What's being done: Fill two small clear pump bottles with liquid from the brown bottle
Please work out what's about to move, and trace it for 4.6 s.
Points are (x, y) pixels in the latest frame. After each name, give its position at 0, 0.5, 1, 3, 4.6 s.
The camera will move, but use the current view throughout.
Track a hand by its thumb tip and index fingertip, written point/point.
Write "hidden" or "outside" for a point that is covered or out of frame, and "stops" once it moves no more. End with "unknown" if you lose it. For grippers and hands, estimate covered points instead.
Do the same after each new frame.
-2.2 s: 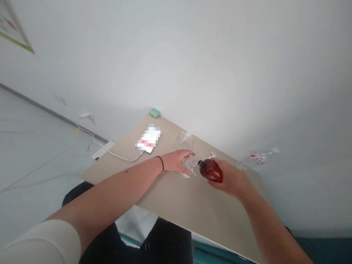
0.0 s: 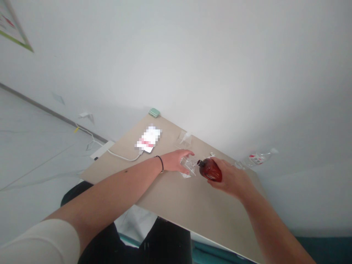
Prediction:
brown bottle: (211, 169) (210, 170) (210, 170) (205, 178) (205, 178)
left hand: (189, 176)/(194, 156) (189, 175)/(194, 155) (189, 175)/(194, 156) (188, 165)/(188, 146) (188, 166)/(188, 146)
right hand: (211, 179)/(210, 160) (210, 178)/(210, 159) (211, 178)/(210, 160) (223, 177)/(221, 163) unknown

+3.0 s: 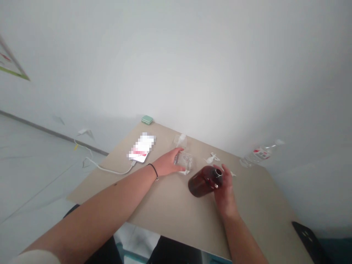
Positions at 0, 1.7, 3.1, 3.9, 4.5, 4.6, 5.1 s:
brown bottle: (205, 181) (205, 181) (205, 181) (205, 181) (204, 170) (204, 165) (206, 154)
crumpled white tissue: (233, 174) (233, 174) (223, 166) (230, 185) (211, 188) (210, 183) (224, 168)

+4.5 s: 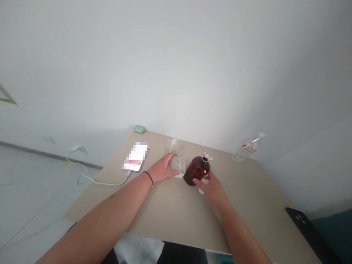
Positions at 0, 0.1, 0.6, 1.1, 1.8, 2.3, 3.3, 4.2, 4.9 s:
brown bottle: (197, 170) (197, 166) (195, 154) stops
small clear pump bottle: (178, 166) (177, 166) (179, 166) (177, 168) (177, 169) (178, 172) (178, 174) stops
crumpled white tissue: (203, 186) (202, 181) (213, 166) (179, 160) (179, 164) (178, 166) (177, 168) (177, 167) (175, 170)
left hand: (180, 174)/(177, 155) (180, 174)/(178, 154) (181, 174)/(178, 155) (180, 177)/(178, 152) (178, 179)/(178, 153) (179, 184)/(180, 154) (179, 184)/(181, 154) (181, 185)/(181, 152) (182, 190)/(181, 153)
right hand: (195, 178)/(199, 171) (194, 173)/(198, 167) (215, 159)/(213, 155) (187, 164)/(180, 159) (177, 171)/(178, 159) (182, 166)/(177, 161) (180, 169)/(175, 162) (181, 168)/(176, 162) (178, 171)/(173, 164)

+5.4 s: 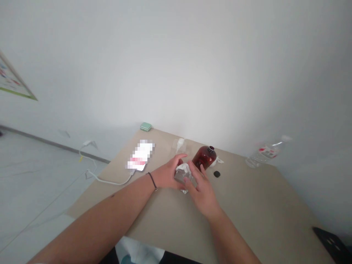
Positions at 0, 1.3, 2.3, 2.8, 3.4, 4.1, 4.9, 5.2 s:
white pump head with tube: (215, 162) (215, 162) (217, 160) (217, 160) (215, 177) (201, 172) (188, 164) (188, 163)
crumpled white tissue: (184, 169) (206, 193) (212, 184) stops
right hand: (185, 177)/(184, 161) (201, 177)/(205, 176) (213, 168)/(212, 161) (212, 166)/(212, 163) (205, 178)/(210, 171) (193, 172)/(194, 166) (190, 166)/(185, 160) (186, 167)/(186, 161)

